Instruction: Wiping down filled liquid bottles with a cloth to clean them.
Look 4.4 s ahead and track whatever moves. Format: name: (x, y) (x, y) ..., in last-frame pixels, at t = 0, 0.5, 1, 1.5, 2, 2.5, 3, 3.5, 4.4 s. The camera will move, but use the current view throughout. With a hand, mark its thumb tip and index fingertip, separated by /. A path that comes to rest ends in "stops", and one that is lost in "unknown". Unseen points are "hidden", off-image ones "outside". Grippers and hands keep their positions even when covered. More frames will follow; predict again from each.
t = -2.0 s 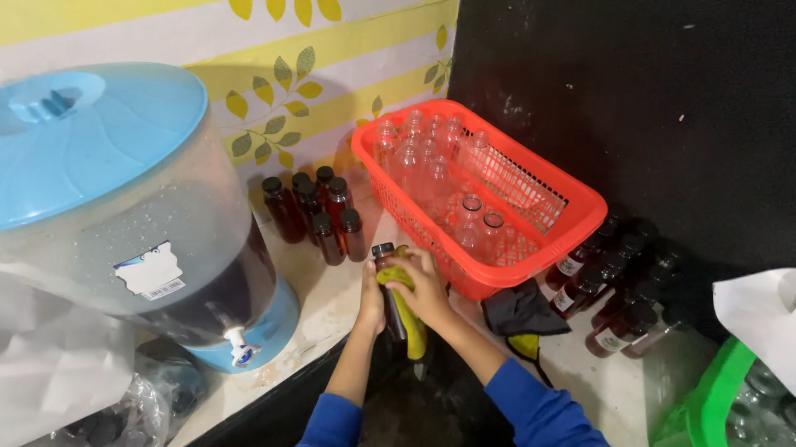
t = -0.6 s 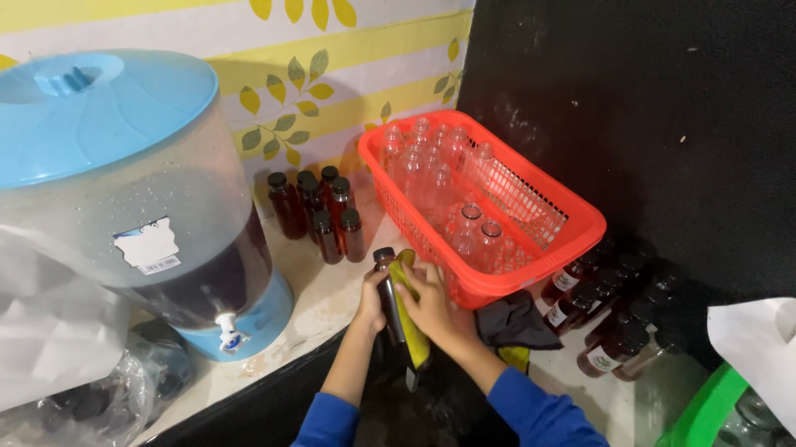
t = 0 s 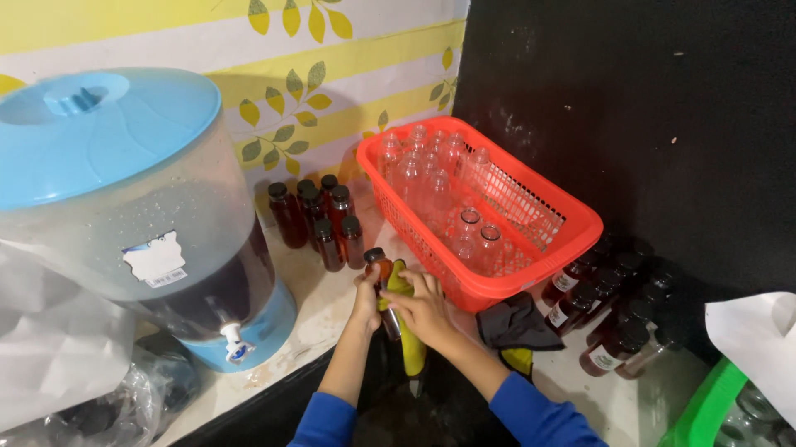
black-capped bottle of dark red liquid: (386, 296) (385, 303) (378, 300) (375, 297) (379, 290) (377, 300) (369, 287) (384, 295) (381, 293)
yellow and dark gray cloth: (408, 323) (402, 325) (396, 319) (391, 295) (394, 311) (398, 321) (386, 325) (402, 310) (400, 329)
left hand: (376, 261)/(369, 272) (383, 261)/(381, 270) (364, 251)/(372, 262) (365, 258)/(368, 262) (368, 253)/(372, 260) (393, 267)/(382, 261) (367, 256)/(359, 254) (368, 243)/(389, 251) (384, 254)/(398, 269)
right hand: (390, 304)/(380, 294) (396, 290)/(397, 268) (381, 304)/(373, 296) (377, 310)/(373, 302) (378, 301)/(374, 295) (394, 273)/(393, 269) (385, 323)/(377, 307) (378, 282)/(375, 273) (401, 282)/(402, 277)

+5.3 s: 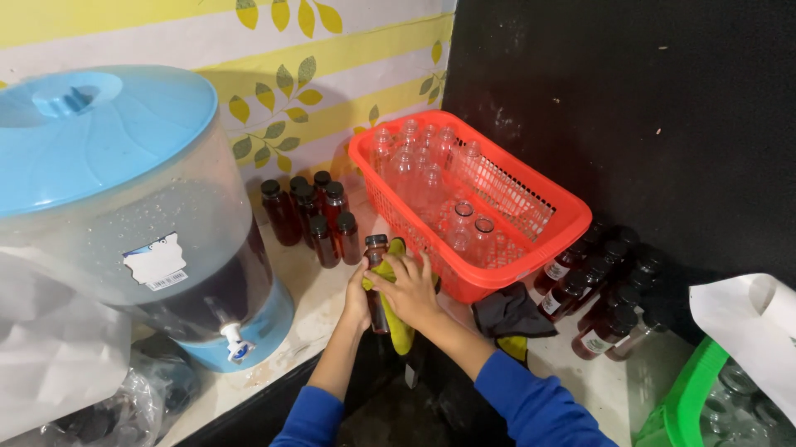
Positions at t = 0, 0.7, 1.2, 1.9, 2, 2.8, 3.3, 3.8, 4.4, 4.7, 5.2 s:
black-capped bottle of dark red liquid: (378, 287) (382, 293) (374, 281) (384, 299) (382, 298) (379, 287) (378, 290) (377, 279) (391, 298) (387, 293) (385, 286)
yellow and dark gray cloth: (394, 310) (400, 320) (392, 307) (400, 320) (398, 325) (397, 311) (402, 311) (398, 317) (414, 307) (396, 262) (402, 306)
left hand: (370, 248)/(384, 256) (388, 255)/(393, 266) (367, 255)/(374, 260) (398, 267)/(396, 264) (393, 266)/(391, 266) (377, 247)/(377, 248) (388, 261)/(384, 259) (372, 253)/(367, 255) (388, 266)/(394, 268) (376, 259)/(389, 266) (374, 253)/(388, 261)
right hand: (373, 285)/(366, 273) (395, 279)/(401, 270) (389, 312)/(369, 301) (397, 277)/(399, 262) (398, 285)/(400, 272) (388, 289)/(371, 281) (390, 262)/(392, 255) (404, 309)/(382, 307) (402, 258)/(402, 249) (397, 279)/(395, 269) (390, 305)/(380, 301)

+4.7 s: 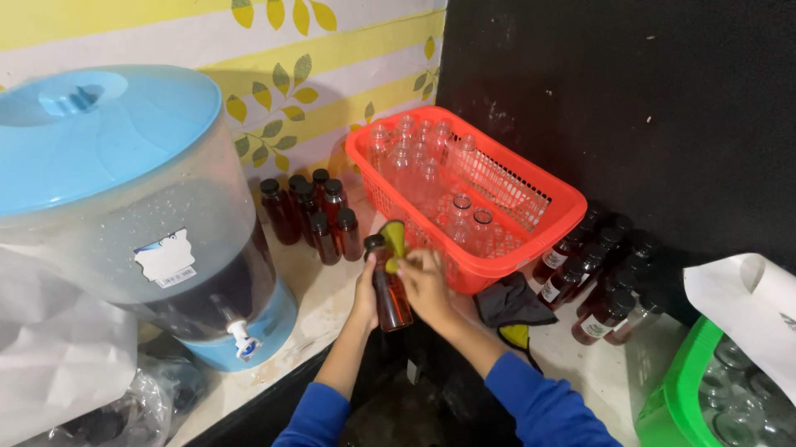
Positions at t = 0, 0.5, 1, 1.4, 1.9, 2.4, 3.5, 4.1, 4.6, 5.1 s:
black-capped bottle of dark red liquid: (388, 286) (386, 279) (397, 288) (385, 280) (388, 284) (396, 295) (385, 289) (371, 292) (371, 291) (387, 284)
yellow and dark gray cloth: (397, 255) (404, 297) (421, 304) (410, 318) (409, 309) (419, 309) (405, 314) (396, 331) (392, 324) (408, 309)
left hand: (377, 252)/(390, 259) (375, 246)/(388, 254) (403, 252)/(402, 259) (380, 247)/(383, 256) (378, 254)/(388, 261) (392, 254)/(402, 265) (374, 262)/(377, 265) (381, 273)/(368, 268) (374, 269)/(359, 264) (382, 260)/(386, 251)
right hand: (398, 271)/(396, 261) (392, 296)/(382, 293) (406, 252)/(407, 249) (408, 289)/(409, 283) (393, 287)/(388, 282) (405, 256)/(407, 254) (388, 282)/(385, 276) (390, 294)/(391, 288) (390, 315)/(382, 306) (396, 280)/(386, 277)

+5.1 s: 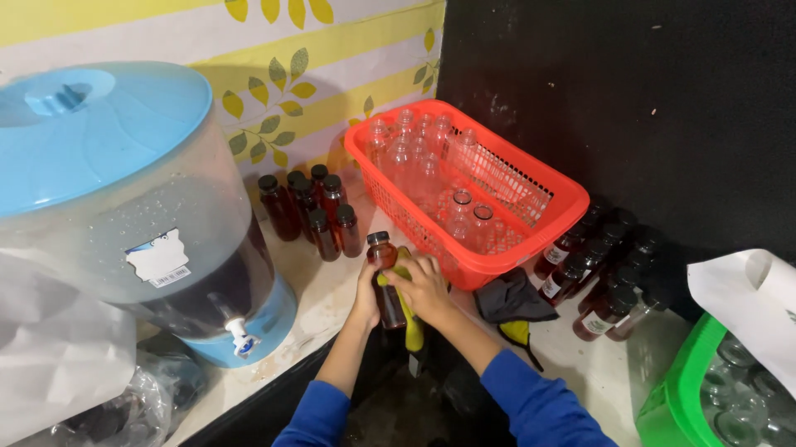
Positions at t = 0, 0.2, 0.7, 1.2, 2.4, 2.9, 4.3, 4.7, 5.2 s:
black-capped bottle of dark red liquid: (387, 282) (394, 283) (395, 264) (386, 262) (390, 278) (387, 260) (376, 265) stops
yellow and dark gray cloth: (408, 308) (417, 301) (420, 317) (415, 291) (411, 306) (406, 269) (392, 286) (393, 284) (397, 274)
left hand: (381, 258)/(386, 249) (387, 238)/(404, 247) (397, 236)/(393, 234) (389, 230)/(368, 240) (394, 249)/(390, 247) (399, 266)/(377, 241) (380, 253)/(375, 248) stops
right hand: (395, 279)/(386, 276) (393, 252)/(396, 246) (418, 261)/(420, 266) (402, 294)/(396, 292) (404, 289)/(410, 285) (409, 245)/(413, 241) (379, 249)/(383, 245) stops

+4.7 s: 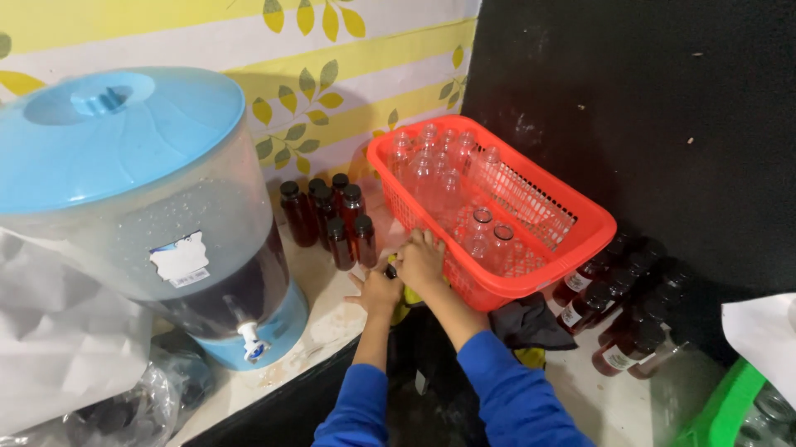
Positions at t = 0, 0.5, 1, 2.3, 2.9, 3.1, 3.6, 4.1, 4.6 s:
black-capped bottle of dark red liquid: (389, 278) (391, 278) (388, 281) (394, 276) (392, 281) (390, 281) (382, 283) (415, 288) (399, 295)
yellow and dark gray cloth: (405, 298) (409, 289) (403, 282) (410, 284) (411, 289) (411, 302) (413, 298) (426, 308) (409, 287)
left hand: (397, 260)/(388, 259) (397, 264)/(387, 259) (396, 267)/(386, 264) (398, 280)/(390, 261) (406, 275)/(387, 260) (390, 266)/(375, 260) (352, 276)/(365, 278) (392, 301)/(389, 291) (420, 319)/(406, 293)
right hand: (396, 265)/(401, 259) (398, 265)/(400, 262) (395, 271)/(400, 269) (398, 272)/(403, 271) (417, 262)/(421, 258) (413, 266)/(414, 262) (428, 268)/(431, 266) (449, 250)/(453, 245) (399, 273)/(403, 267)

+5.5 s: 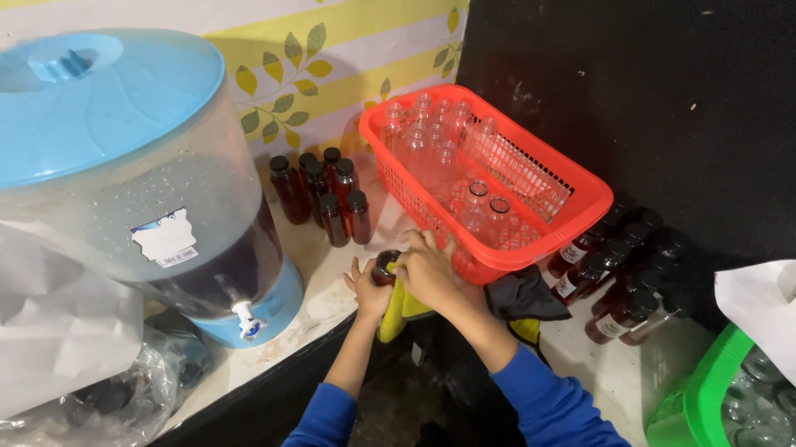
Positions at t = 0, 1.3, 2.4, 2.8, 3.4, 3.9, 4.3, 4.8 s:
black-capped bottle of dark red liquid: (386, 271) (379, 268) (385, 262) (375, 261) (383, 276) (384, 291) (380, 279) (391, 285)
yellow and dark gray cloth: (398, 305) (387, 302) (398, 295) (393, 296) (400, 305) (400, 294) (400, 295) (409, 290)
left hand: (390, 287)/(387, 263) (393, 272)/(379, 267) (399, 271)/(385, 258) (396, 276)/(380, 261) (340, 228)/(373, 242) (343, 235)/(376, 245) (341, 234)/(369, 241) (372, 229)/(389, 242)
right hand: (397, 272)/(400, 269) (386, 265)/(388, 263) (396, 258)/(398, 255) (400, 255)/(404, 251) (376, 307)/(369, 303) (379, 252)/(380, 244) (392, 305)/(381, 302) (393, 247)/(387, 237)

